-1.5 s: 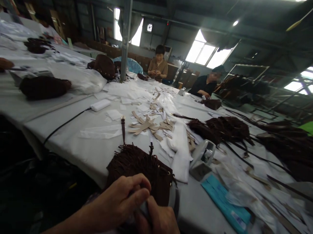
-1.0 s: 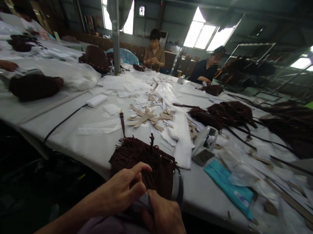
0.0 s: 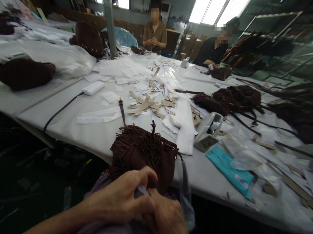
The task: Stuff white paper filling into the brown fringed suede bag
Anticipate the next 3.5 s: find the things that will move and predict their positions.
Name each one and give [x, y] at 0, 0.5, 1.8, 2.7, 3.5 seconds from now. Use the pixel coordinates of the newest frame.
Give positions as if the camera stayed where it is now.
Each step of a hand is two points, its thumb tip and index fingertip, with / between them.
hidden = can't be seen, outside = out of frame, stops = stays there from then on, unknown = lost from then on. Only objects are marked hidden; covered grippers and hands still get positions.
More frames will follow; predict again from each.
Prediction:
brown fringed suede bag: [145, 155] [145, 155] [145, 155] [147, 164] [163, 140]
bag strap in translucent white wrap: [142, 192] [144, 206] [155, 192] [154, 81] [162, 92]
left hand: [155, 192]/[156, 183] [156, 222]/[159, 199] [158, 180]/[154, 178] unknown
right hand: [144, 207]/[144, 198] [147, 213]/[146, 203] [153, 197]/[157, 200] [182, 125]/[173, 132] [182, 131]/[186, 122]

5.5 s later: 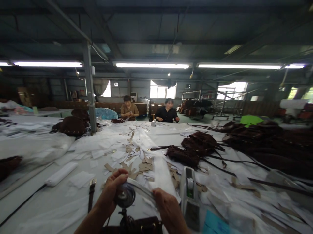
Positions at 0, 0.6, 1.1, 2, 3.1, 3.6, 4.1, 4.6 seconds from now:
bag strap in translucent white wrap: [125, 194] [134, 199] [131, 211] [139, 209] [143, 213] [144, 206] [134, 202] hidden
left hand: [129, 176]/[125, 172] [128, 177]/[127, 175] [133, 187]/[133, 188] [137, 187]/[136, 192] [143, 203]/[141, 209] [143, 197]/[140, 201] [138, 188]/[137, 195] [139, 192]/[141, 186]
right hand: [155, 189]/[150, 199] [137, 196]/[133, 196] [131, 215]/[135, 208] [138, 212]/[142, 212] [144, 215]/[147, 211] [146, 207]/[147, 205] [138, 185]/[136, 177] [117, 185]/[114, 183]

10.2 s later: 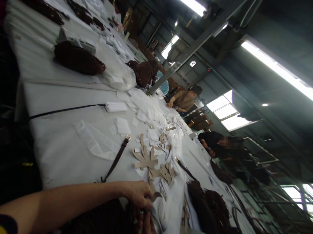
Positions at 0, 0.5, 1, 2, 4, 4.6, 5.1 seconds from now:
bag strap in translucent white wrap: [148, 212] [147, 208] [153, 217] [152, 213] [152, 209] [151, 204] [151, 204]
white and tan paper strip: [156, 196] [152, 191] [155, 199] [155, 207] [155, 203] [151, 200] [154, 199]
left hand: [149, 209]/[145, 209] [149, 207]/[144, 201] [151, 217]/[148, 212] [147, 216]/[149, 219] [156, 203]/[154, 201] [153, 197]/[151, 199] [156, 198]/[153, 199]

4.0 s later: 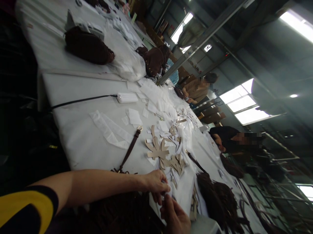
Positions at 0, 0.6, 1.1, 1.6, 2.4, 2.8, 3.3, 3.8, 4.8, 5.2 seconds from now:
white and tan paper strip: [169, 191] [165, 188] [167, 187] [171, 191] [166, 193] [165, 194] [165, 193] [167, 194] [171, 198] [171, 198]
left hand: [169, 191]/[168, 189] [167, 186]/[165, 188] [170, 187]/[167, 187] [173, 197]/[170, 195] [165, 196]/[164, 196] [164, 195]/[164, 194] [164, 194]/[162, 193] [168, 197]/[165, 196] [167, 202]/[170, 200] [175, 196]/[168, 199]
right hand: [167, 192]/[161, 198] [159, 202]/[156, 196] unknown

